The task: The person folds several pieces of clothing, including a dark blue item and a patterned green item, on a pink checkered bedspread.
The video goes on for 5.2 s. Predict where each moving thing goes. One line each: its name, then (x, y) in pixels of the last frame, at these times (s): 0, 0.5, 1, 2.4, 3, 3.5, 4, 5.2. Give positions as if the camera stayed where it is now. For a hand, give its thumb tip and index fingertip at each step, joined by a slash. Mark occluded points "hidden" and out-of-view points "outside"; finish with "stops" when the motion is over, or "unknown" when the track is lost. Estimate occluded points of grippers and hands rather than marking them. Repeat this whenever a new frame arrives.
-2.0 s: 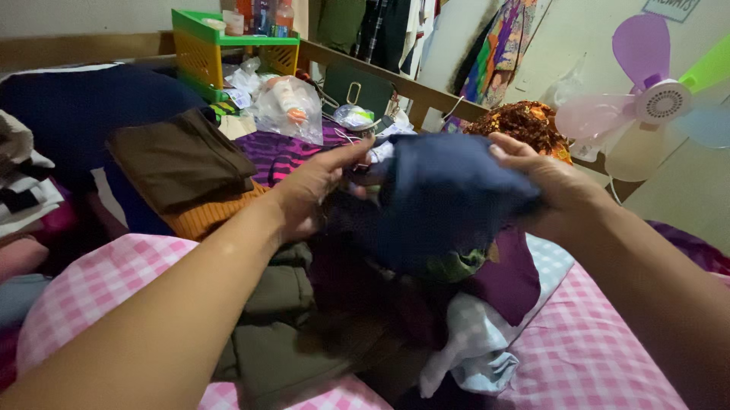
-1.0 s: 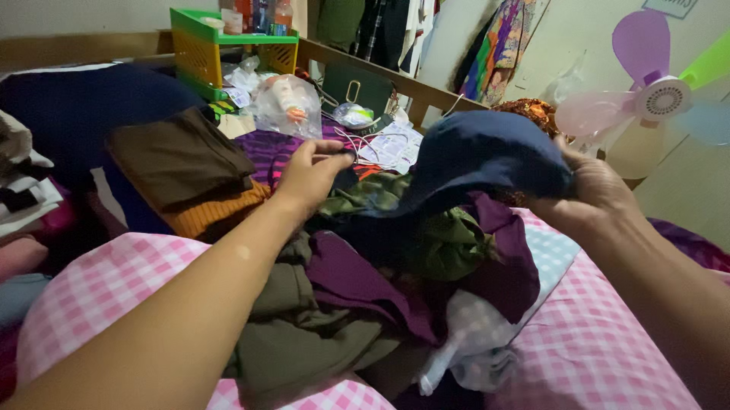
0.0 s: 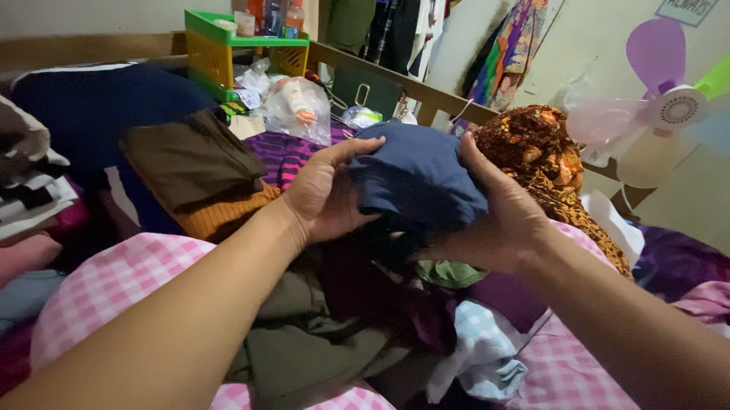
dark blue garment: (419, 177) (401, 176) (397, 196) (175, 134) (178, 135) (203, 140) stops
black top with white stripe and lettering: hidden hidden (325, 161) (325, 161) (325, 161) (333, 157) (345, 162) (420, 225)
left hand: (373, 140)/(397, 147) (359, 134)/(391, 172) (380, 167)/(399, 177) (196, 136)/(177, 107) (204, 146)/(184, 120) (226, 124)/(195, 94) (350, 193)/(356, 187) (394, 253)/(387, 163)
right hand: (472, 140)/(417, 162) (428, 166)/(415, 158) (441, 155)/(425, 168) (201, 140)/(191, 113) (209, 148)/(200, 126) (302, 178)/(318, 141) (378, 206)/(368, 197) (449, 212)/(430, 215)

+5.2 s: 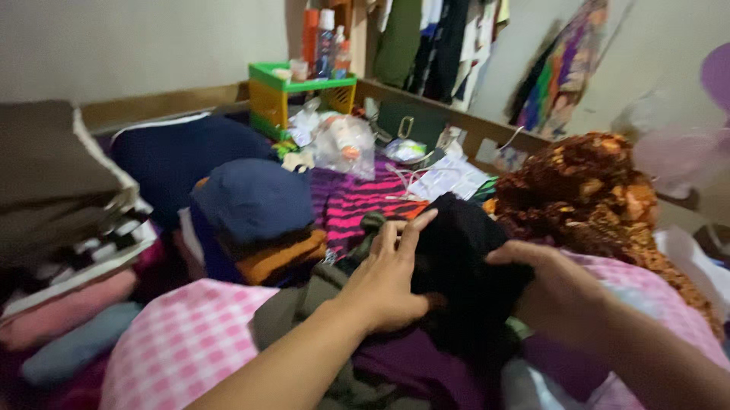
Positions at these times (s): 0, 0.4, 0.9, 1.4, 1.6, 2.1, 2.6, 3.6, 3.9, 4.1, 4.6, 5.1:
black top with white stripe and lettering: (465, 273) (467, 267) (459, 253) (450, 251) (447, 251) (444, 249) (438, 262) (445, 276) (452, 264) (457, 272) (442, 258) (460, 277)
left hand: (437, 303)/(430, 209) (469, 320)/(453, 211) (441, 292)/(458, 213) (449, 263)/(451, 242) (447, 257)/(447, 244) (409, 244)/(416, 224) (381, 211)/(420, 217) (407, 217)/(434, 237) (434, 265)/(439, 266) (435, 264)/(421, 254) (501, 283)/(469, 258) (460, 253)/(471, 259)
right hand: (497, 258)/(477, 259) (496, 261)/(464, 264) (499, 281)/(470, 248) (475, 303)/(462, 271) (464, 292)/(457, 263) (494, 256)/(488, 248) (484, 279)/(479, 255) (544, 250)/(528, 262) (528, 254)/(509, 276) (506, 269)/(503, 279) (495, 274)/(492, 273) (501, 266)/(503, 269)

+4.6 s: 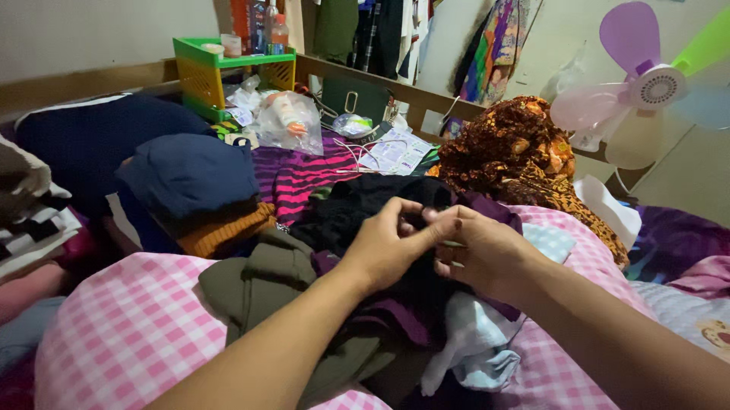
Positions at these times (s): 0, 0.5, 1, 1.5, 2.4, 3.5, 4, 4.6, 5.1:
black top with white stripe and lettering: (388, 211) (408, 230) (422, 232) (425, 237) (443, 240) (424, 236) (441, 219) (427, 243) (432, 235)
left hand: (441, 225)/(414, 210) (406, 209)/(417, 214) (411, 212)/(397, 208) (387, 176)/(413, 192) (398, 187)/(414, 206) (372, 162)/(420, 180) (391, 182)/(419, 218) (371, 159)/(419, 175) (377, 176)/(405, 200)
right hand: (436, 220)/(434, 220) (442, 214)/(445, 217) (469, 209)/(456, 218) (483, 223)/(479, 193) (464, 202)/(449, 205) (442, 202)/(432, 208) (541, 132)/(507, 141) (449, 200)/(428, 200) (543, 129)/(513, 148)

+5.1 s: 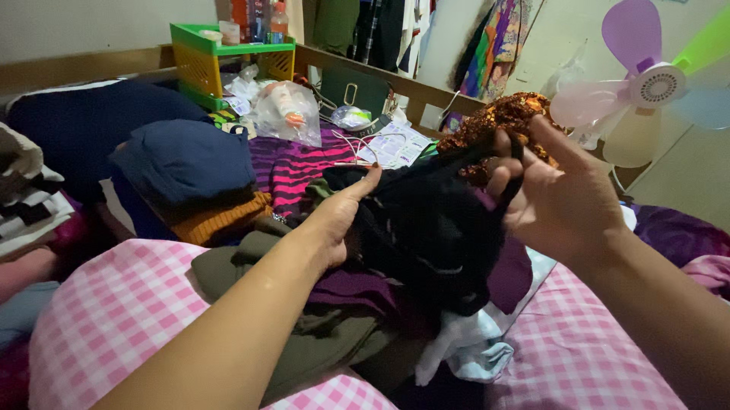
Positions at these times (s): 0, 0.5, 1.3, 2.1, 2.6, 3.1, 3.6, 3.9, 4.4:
black top with white stripe and lettering: (431, 228) (432, 232) (456, 206) (436, 216) (458, 195) (456, 211) (435, 244) (441, 244) (440, 225)
left hand: (377, 168)/(404, 194) (375, 162)/(399, 177) (409, 193)/(419, 208) (383, 174)/(374, 153) (359, 179)/(333, 151) (399, 197)/(423, 221) (401, 202)/(398, 219) (396, 191)/(413, 198) (394, 198)/(367, 201)
right hand: (545, 124)/(514, 141) (494, 181)/(490, 177) (517, 163)/(484, 173) (498, 161)/(458, 203) (534, 133)/(494, 145) (549, 115)/(501, 126) (469, 180)/(469, 199) (472, 220)/(451, 213) (463, 210)/(467, 195)

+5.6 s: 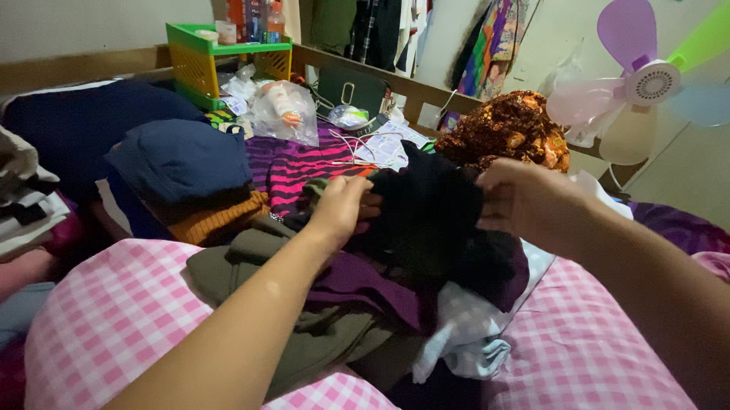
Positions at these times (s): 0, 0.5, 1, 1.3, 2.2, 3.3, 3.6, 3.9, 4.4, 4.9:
black top with white stripe and lettering: (431, 216) (433, 216) (441, 217) (423, 213) (419, 214) (448, 203) (447, 187) (448, 199) (430, 207) (418, 218)
left hand: (368, 179)/(367, 183) (389, 188)/(387, 178) (372, 187)/(360, 190) (371, 170)/(394, 173) (356, 159)/(370, 161) (366, 184)/(371, 171) (354, 153)/(359, 148) (373, 168)/(374, 179) (354, 155)/(369, 169) (345, 150)/(345, 146)
right hand: (489, 177)/(486, 179) (489, 175)/(480, 178) (539, 159)/(521, 166) (467, 201)/(466, 236) (444, 220)/(439, 227) (528, 155)/(505, 155) (537, 147)/(516, 140) (534, 150)/(509, 145) (523, 143)/(493, 142) (456, 271)/(463, 228)

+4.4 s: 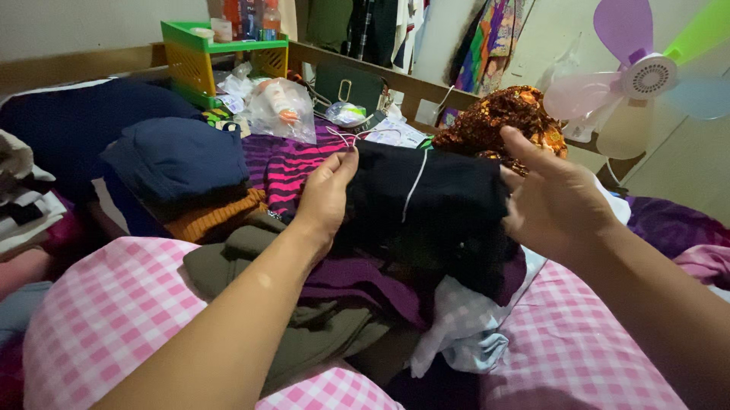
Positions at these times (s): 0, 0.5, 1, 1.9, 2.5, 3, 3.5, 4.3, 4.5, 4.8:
black top with white stripe and lettering: (428, 203) (416, 213) (439, 201) (413, 226) (395, 198) (390, 197) (416, 195) (415, 209) (421, 211) (431, 192)
left hand: (351, 151)/(367, 165) (342, 146)/(342, 143) (363, 172)/(356, 133) (348, 182)/(308, 173) (336, 191)/(312, 137) (356, 176)/(359, 150) (365, 152)/(336, 120) (395, 198)/(347, 195) (387, 202)/(371, 208) (388, 143)/(387, 137)
right hand: (521, 136)/(491, 136) (454, 267)/(462, 223) (521, 132)/(492, 172) (471, 188)/(454, 190) (482, 213)/(469, 165) (452, 193)/(430, 193) (482, 163)/(474, 174) (446, 223)/(462, 218) (455, 218)/(461, 211) (496, 168)/(485, 172)

